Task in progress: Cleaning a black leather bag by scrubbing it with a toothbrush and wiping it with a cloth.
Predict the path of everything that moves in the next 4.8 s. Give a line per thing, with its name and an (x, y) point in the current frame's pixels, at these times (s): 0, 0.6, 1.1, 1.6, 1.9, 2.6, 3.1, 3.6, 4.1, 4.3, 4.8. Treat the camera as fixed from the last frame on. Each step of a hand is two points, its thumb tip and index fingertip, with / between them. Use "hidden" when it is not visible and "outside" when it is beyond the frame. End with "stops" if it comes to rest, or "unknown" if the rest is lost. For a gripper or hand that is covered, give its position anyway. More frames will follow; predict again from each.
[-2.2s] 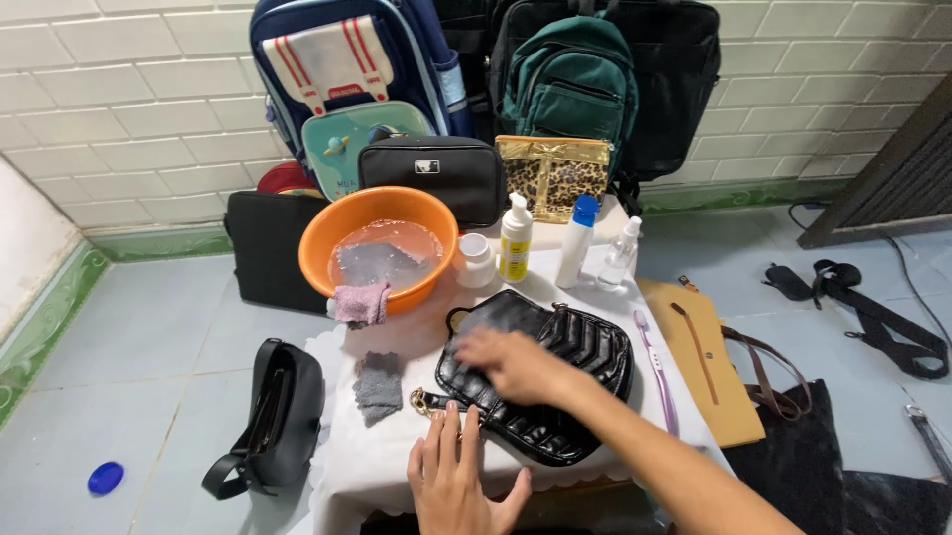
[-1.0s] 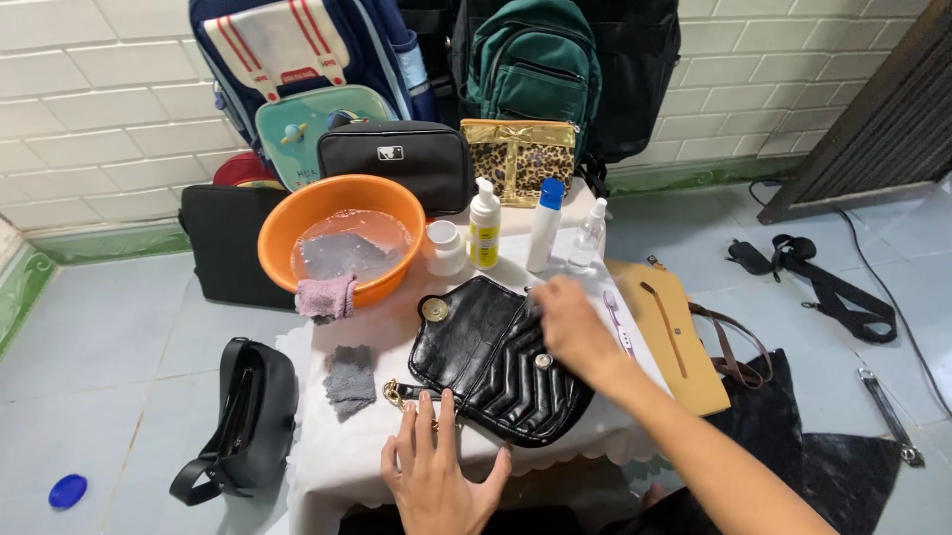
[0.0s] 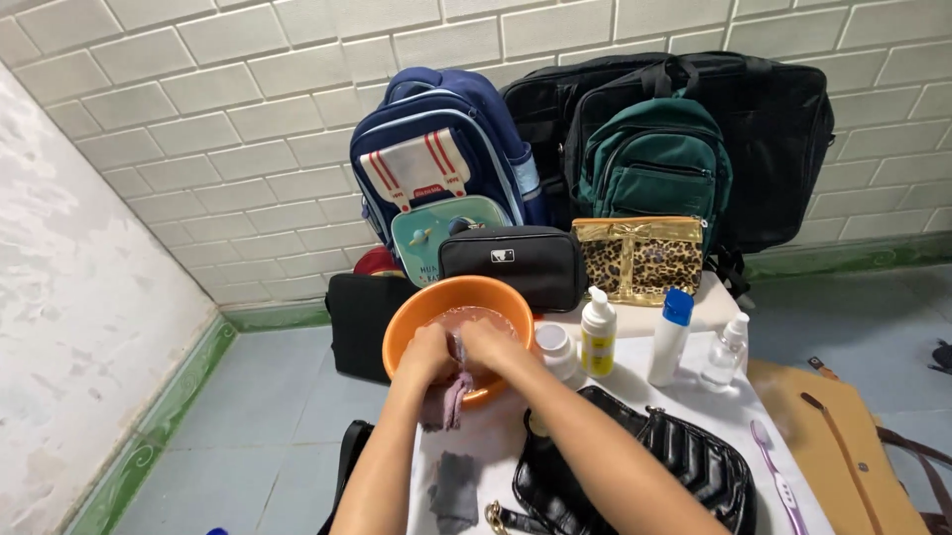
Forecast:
gray and pink cloth: (458, 348) (458, 333) (462, 333) (468, 330) (467, 332) (458, 313) (468, 332) (463, 301) (455, 314) stops
left hand: (450, 370)/(451, 356) (454, 339)/(451, 342) (463, 351)/(468, 342) (470, 340)/(469, 338) (467, 332)/(461, 334) (446, 321)/(449, 316) (458, 349)/(455, 344) (434, 271)/(435, 276) (455, 294)/(445, 281) (449, 294)/(443, 282) (436, 329)/(445, 310)
right hand: (461, 352)/(460, 348) (475, 344)/(478, 338) (482, 349)/(482, 343) (478, 341)/(481, 329) (482, 348)/(486, 337) (475, 312)/(479, 313) (488, 341)/(486, 333) (476, 267)/(466, 270) (469, 273)/(452, 262) (449, 341)/(448, 294) (455, 309)/(447, 295)

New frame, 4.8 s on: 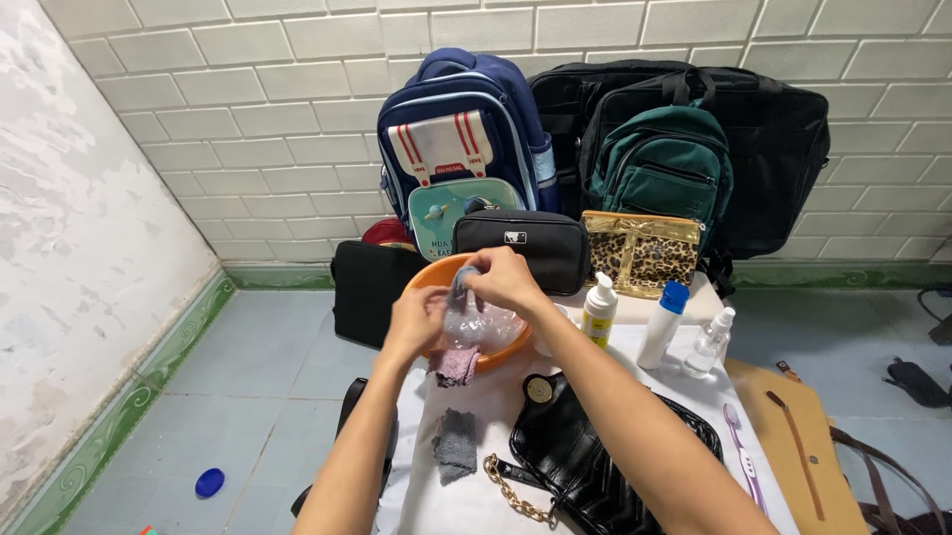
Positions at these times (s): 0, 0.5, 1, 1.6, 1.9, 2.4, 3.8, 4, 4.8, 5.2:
gray and pink cloth: (460, 297) (461, 283) (461, 293) (461, 307) (461, 295) (459, 275) (370, 238) (422, 300) (444, 504) outside
left hand: (443, 305)/(453, 289) (471, 297)/(469, 306) (471, 313)/(465, 318) (466, 294)/(457, 307) (449, 309)/(453, 307) (465, 272)/(460, 300) (386, 284)/(391, 289) (422, 287)/(416, 285) (415, 495)/(431, 491) outside
right hand: (465, 286)/(458, 273) (481, 288)/(456, 259) (479, 311)/(478, 311) (464, 305)/(460, 281) (471, 317)/(471, 314) (467, 284)/(459, 261) (516, 241)/(516, 249) (483, 255)/(485, 258) (474, 532)/(454, 481) outside

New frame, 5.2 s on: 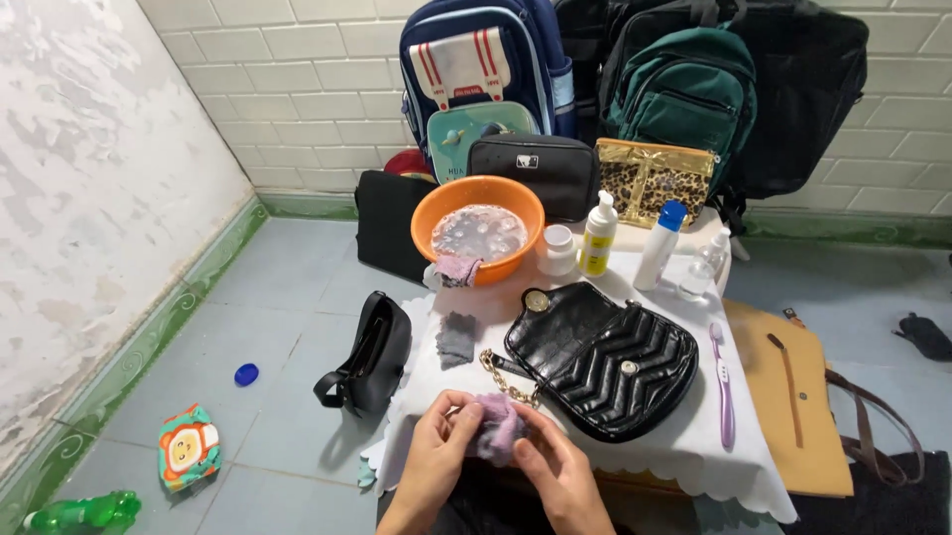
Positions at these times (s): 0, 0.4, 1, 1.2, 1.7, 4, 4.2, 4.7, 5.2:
gray and pink cloth: (497, 425) (487, 446) (511, 492) (529, 499) (534, 512) hidden (441, 384) stops
gray cloth: (455, 339) (455, 339) (455, 339) (455, 339) (455, 339) (521, 371) (589, 436) (667, 339) (651, 312)
left hand: (477, 413)/(483, 413) (455, 417)/(458, 380) (496, 499)/(504, 492) (489, 485)/(511, 480) (464, 501)/(494, 511) (496, 359)/(511, 356) (562, 418)/(575, 409) (604, 443)/(556, 369) (592, 452)/(559, 373)
right hand: (515, 448)/(513, 409) (514, 485)/(500, 458) (520, 477)/(520, 484) (561, 459)/(551, 466) (579, 497)/(561, 477) (570, 514)/(571, 483) (609, 432)/(580, 402) (656, 379)/(649, 343) (683, 310)/(669, 295)

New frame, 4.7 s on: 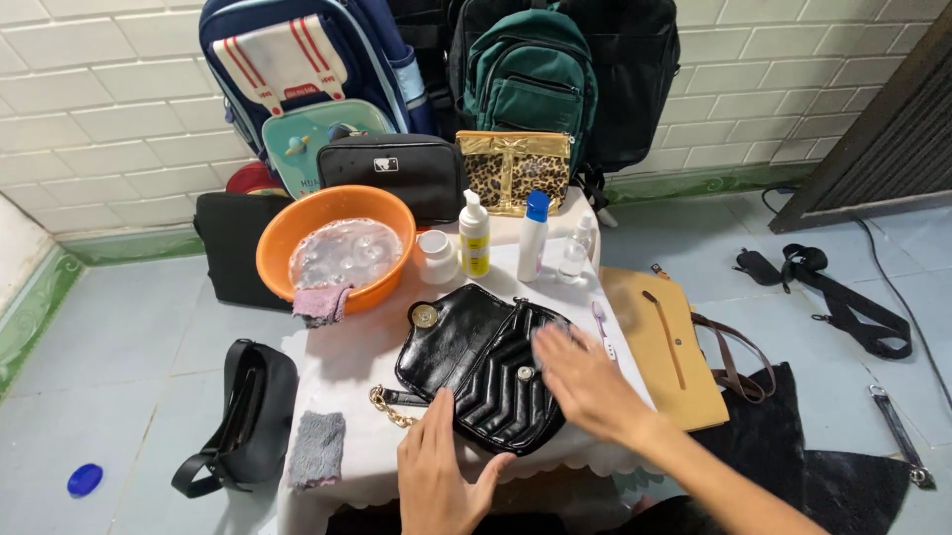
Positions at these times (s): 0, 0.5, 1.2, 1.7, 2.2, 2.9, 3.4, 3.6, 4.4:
gray cloth: (550, 333) (528, 311) (492, 285) (413, 353) (435, 372) (489, 350) (466, 411) (508, 447) (484, 455)
left hand: (510, 458)/(446, 396) (501, 468)/(451, 397) (489, 472)/(443, 405) (490, 467)/(444, 410) (485, 469)/(447, 409) (491, 472)/(445, 418) (493, 461)/(442, 420) (496, 461)/(444, 423) (503, 473)/(448, 417)
right hand: (547, 377)/(534, 341) (556, 305)/(541, 291) (484, 296)/(479, 281) (423, 368)/(401, 355) (458, 395)/(419, 381) (524, 347)/(490, 336) (485, 440)/(460, 417) (544, 425)/(512, 426) (513, 453)/(483, 436)

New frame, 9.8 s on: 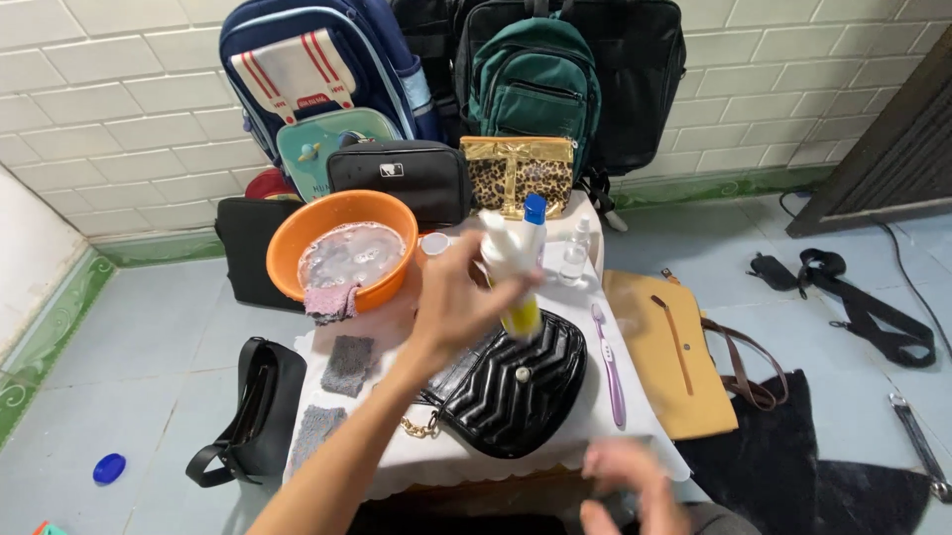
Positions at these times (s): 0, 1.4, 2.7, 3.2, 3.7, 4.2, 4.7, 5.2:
white and yellow foam pump bottle: (510, 278) (600, 361) (534, 369) (494, 331) (477, 216) (474, 236) stops
purple toothbrush: (608, 361) (608, 361) (608, 361) (608, 361) (608, 361) (608, 361) (608, 361) (608, 315)
left hand: (539, 279)/(508, 258) (505, 451)/(455, 372) (506, 449)/(440, 370) (510, 447)/(442, 371) (507, 448)/(444, 370) (507, 451)/(450, 374) (525, 446)/(446, 373) (526, 446)/(452, 377)
right hand: (593, 493)/(631, 423) (584, 367)/(561, 317) (515, 387)/(496, 325) (476, 336)/(455, 301) (454, 219)/(477, 180) (470, 218)/(494, 184) (615, 373)/(637, 376) (626, 346)/(628, 337)

